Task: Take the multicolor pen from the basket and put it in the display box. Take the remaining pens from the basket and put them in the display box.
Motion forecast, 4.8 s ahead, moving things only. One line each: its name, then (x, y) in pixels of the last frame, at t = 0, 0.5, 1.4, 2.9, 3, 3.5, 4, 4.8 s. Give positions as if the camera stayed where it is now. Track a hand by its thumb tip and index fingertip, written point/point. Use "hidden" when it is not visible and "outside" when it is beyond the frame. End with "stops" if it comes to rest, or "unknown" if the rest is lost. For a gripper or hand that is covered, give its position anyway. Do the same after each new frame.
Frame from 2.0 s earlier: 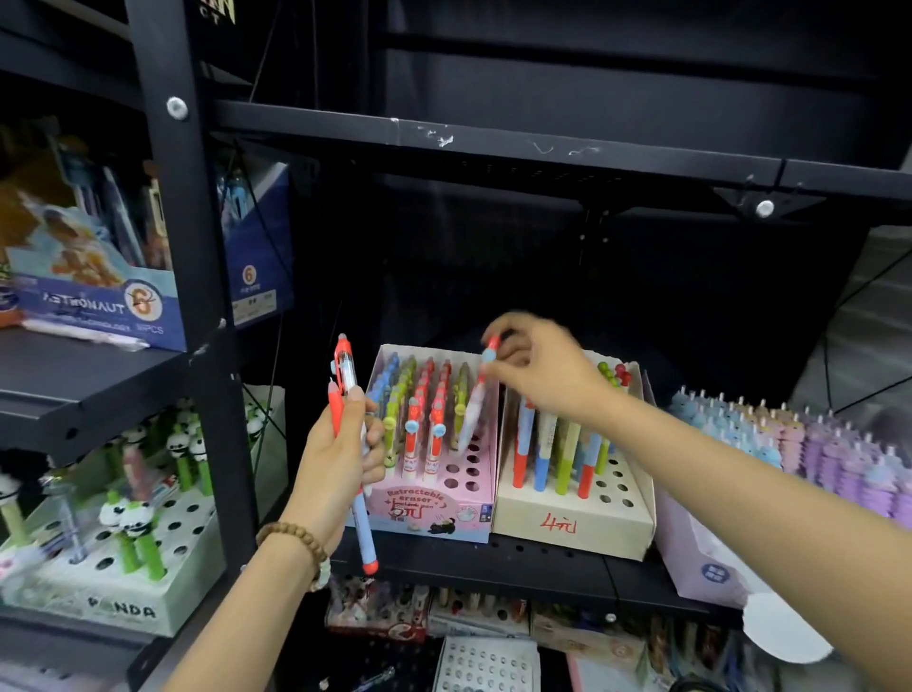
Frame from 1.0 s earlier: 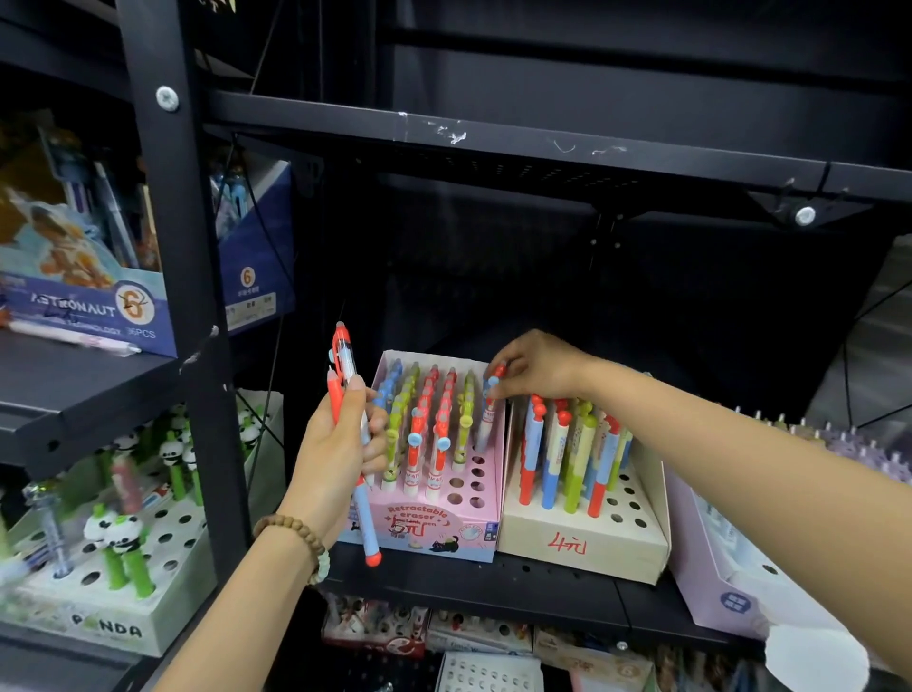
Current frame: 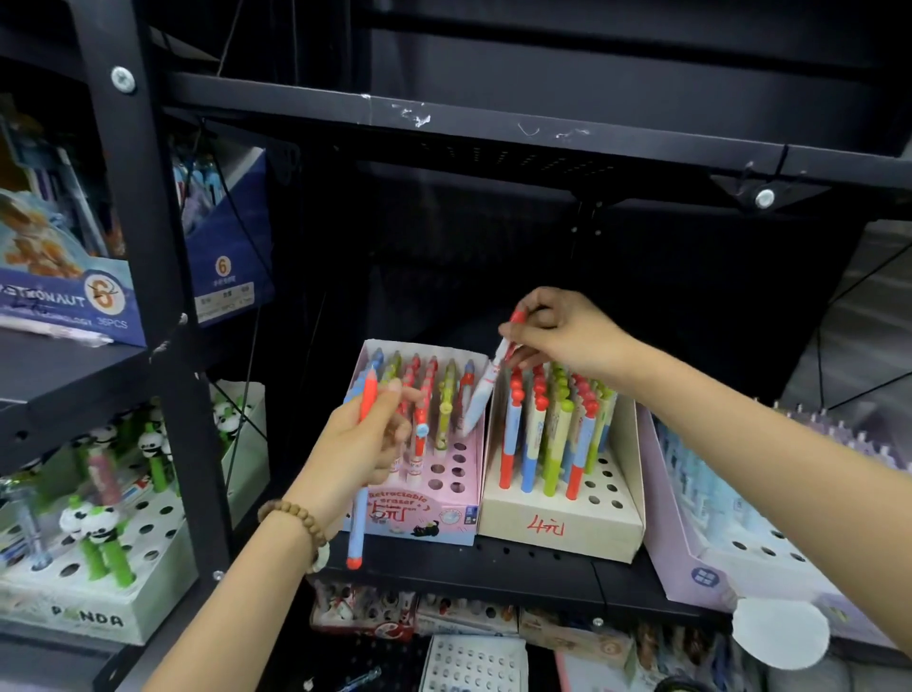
red and white retractable pen: (490, 374) (463, 374) (469, 415) hidden hidden hidden hidden hidden
red and blue stick pen: (362, 471) (390, 406) (394, 428) (580, 334) (645, 343) (633, 400) (616, 414) (616, 414)
left hand: (398, 378)/(426, 397) (445, 383)/(458, 401) (408, 358)/(429, 348) (483, 403)/(486, 372) (534, 415)/(528, 368) (566, 435)/(543, 363) (614, 476)/(584, 401) outside
right hand: (498, 326)/(506, 325) (491, 326)/(484, 313) (467, 397)/(476, 392) (626, 262)/(604, 253) (672, 274)/(656, 260) (653, 352)/(644, 343) (645, 398)/(634, 354) outside

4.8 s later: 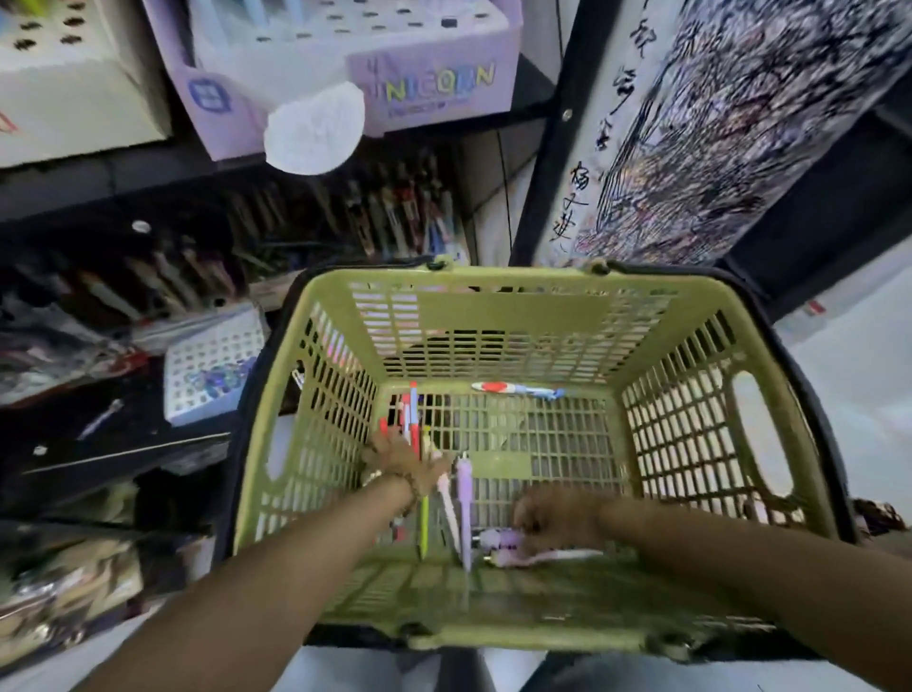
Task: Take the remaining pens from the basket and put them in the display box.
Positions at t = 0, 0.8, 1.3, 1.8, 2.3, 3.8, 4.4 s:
purple unicorn pen: (520, 539) (547, 466) (564, 454) (588, 418) (539, 193) outside outside
pink unicorn pen with yellow top: (544, 556) (544, 476) (557, 461) (580, 424) (530, 212) outside outside
pink unicorn pen: (446, 499) (441, 505) (432, 520) (434, 480) (443, 397) outside outside
red and blue stick pen: (413, 421) (429, 461) (462, 444) (468, 396) (413, 307) outside outside
green stick pen: (425, 507) (423, 505) (408, 509) (427, 465) (399, 427) outside outside
red and blue stick pen: (390, 478) (423, 490) (428, 491) (411, 447) (378, 366) outside outside
pink and white retractable pen: (406, 424) (432, 419) (476, 450) (487, 396) (435, 218) outside outside
left hand: (449, 454)/(384, 423) (458, 457)/(428, 446) (468, 471)/(448, 451) (468, 421)/(454, 402) (448, 287)/(458, 263) outside outside
right hand: (518, 551)/(529, 543) (515, 465)/(515, 464) (529, 443)/(526, 443) (547, 414)/(546, 400) (444, 128)/(461, 141) outside outside

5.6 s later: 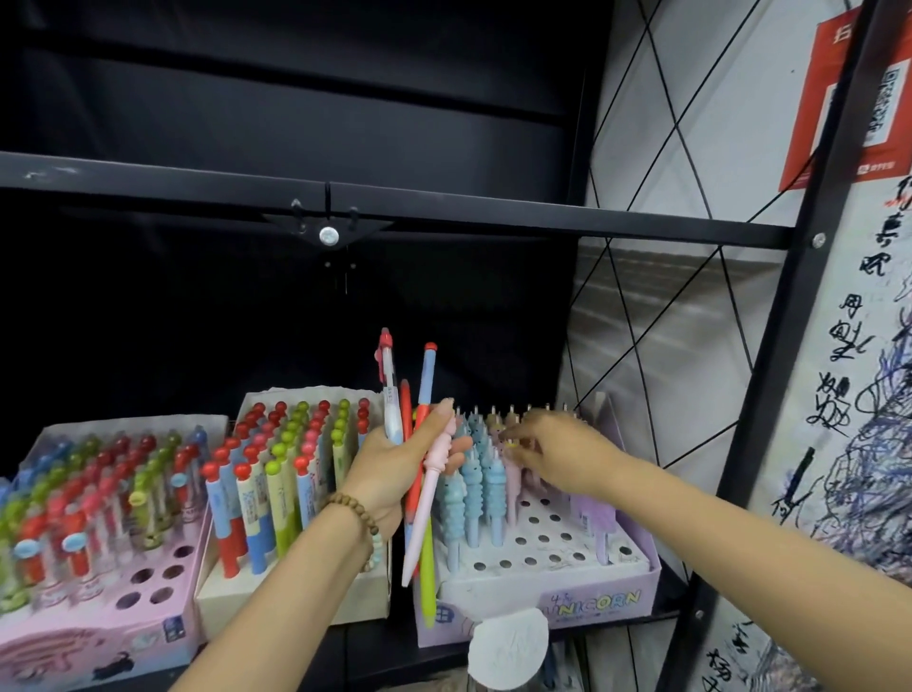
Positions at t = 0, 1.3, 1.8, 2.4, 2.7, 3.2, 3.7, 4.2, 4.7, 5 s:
pink unicorn pen: (428, 499) (538, 453) (525, 468) hidden hidden hidden hidden hidden hidden hidden
red and blue stick pen: (422, 421) (445, 449) (449, 437) (363, 418) (347, 443) (329, 462) (319, 502) stops
green stick pen: (428, 542) (429, 557) (417, 553) (274, 576) (236, 559) (270, 519) (246, 523) (288, 541) (365, 464) (355, 476)
red and blue stick pen: (406, 464) (418, 506) (410, 492) (260, 519) (206, 486) (235, 496) (218, 496) (270, 507) (234, 500) (236, 501)
pink and white retractable pen: (389, 392) (414, 403) (402, 401) (285, 383) (192, 384) (198, 393) (197, 401) (246, 414) (164, 416) (162, 421)
left hand: (453, 400)/(463, 422) (445, 418)/(449, 444) (447, 409)/(460, 421) (308, 408)/(333, 423) (237, 402)/(262, 430) (251, 416)/(266, 397) (239, 417)/(273, 422) (296, 430)/(325, 448) (208, 429)/(229, 422) (207, 431)/(228, 422)
right hand: (508, 443)/(499, 434) (537, 402)/(531, 398) (520, 434)/(506, 425) (413, 346)/(419, 322) (393, 380)/(393, 355) (369, 403)/(372, 373) (370, 409)/(369, 385) (300, 416)/(285, 422) (387, 386)/(374, 386) (356, 416)/(357, 406)

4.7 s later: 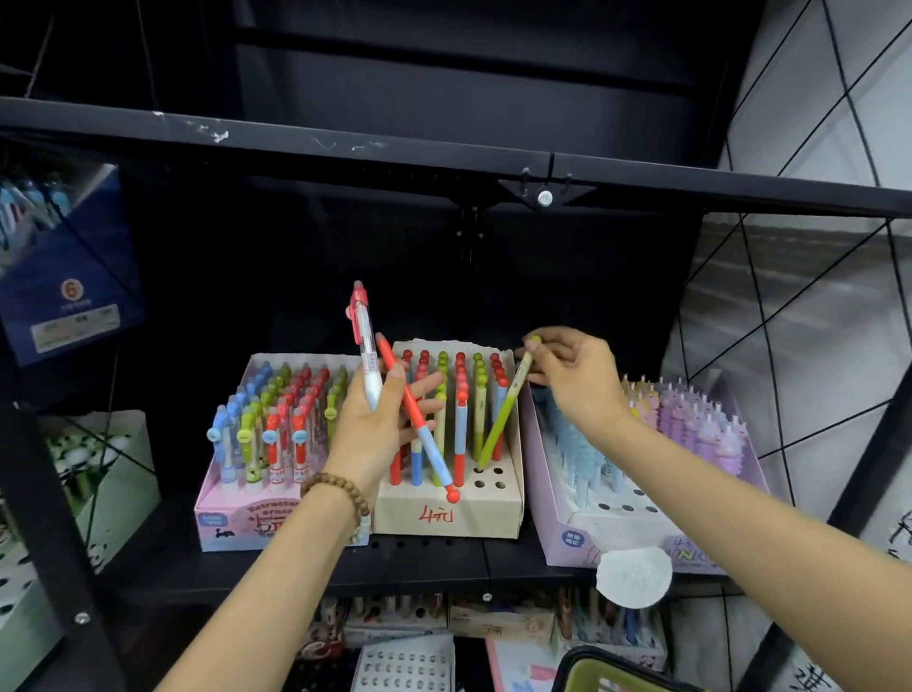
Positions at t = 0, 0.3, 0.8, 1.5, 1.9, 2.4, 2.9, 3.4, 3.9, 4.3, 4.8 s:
green stick pen: (506, 407) (493, 417) (480, 432) stops
red and blue stick pen: (418, 418) (420, 418) (442, 393) (535, 399) (506, 419) (501, 430) stops
pink and white retractable pen: (366, 347) (367, 350) (359, 341) (409, 378) (398, 387) (368, 386) (376, 391) (364, 409) (358, 419) stops
left hand: (399, 360)/(409, 357) (400, 361)/(410, 356) (396, 352)/(402, 350) (397, 387)/(418, 395) (389, 406)/(404, 413) (359, 414)/(360, 410) (322, 492)/(329, 442) (340, 514)/(342, 498) (363, 524)/(360, 499) outside outside
right hand: (530, 340)/(522, 339) (502, 364)/(499, 357) (482, 359)/(488, 386) (549, 357)/(542, 353) (506, 386)/(511, 392) (447, 332)/(444, 354) (380, 348)/(380, 353) (357, 368)/(365, 364) (346, 389)/(363, 368) outside outside

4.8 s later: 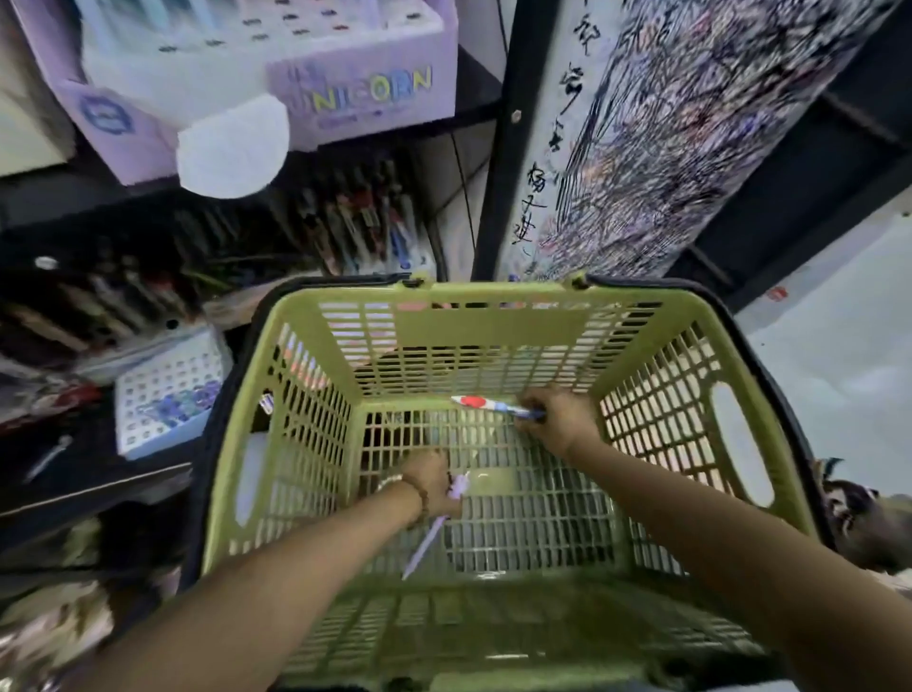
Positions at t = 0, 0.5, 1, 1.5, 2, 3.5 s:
blue retractable pen with red tip: (499, 407) (432, 337) hidden outside outside hidden
purple unicorn pen: (437, 524) (319, 303) hidden hidden hidden outside
left hand: (459, 502)/(437, 501) (358, 245)/(369, 274) unknown
right hand: (518, 423)/(521, 403) (432, 335)/(439, 319) unknown

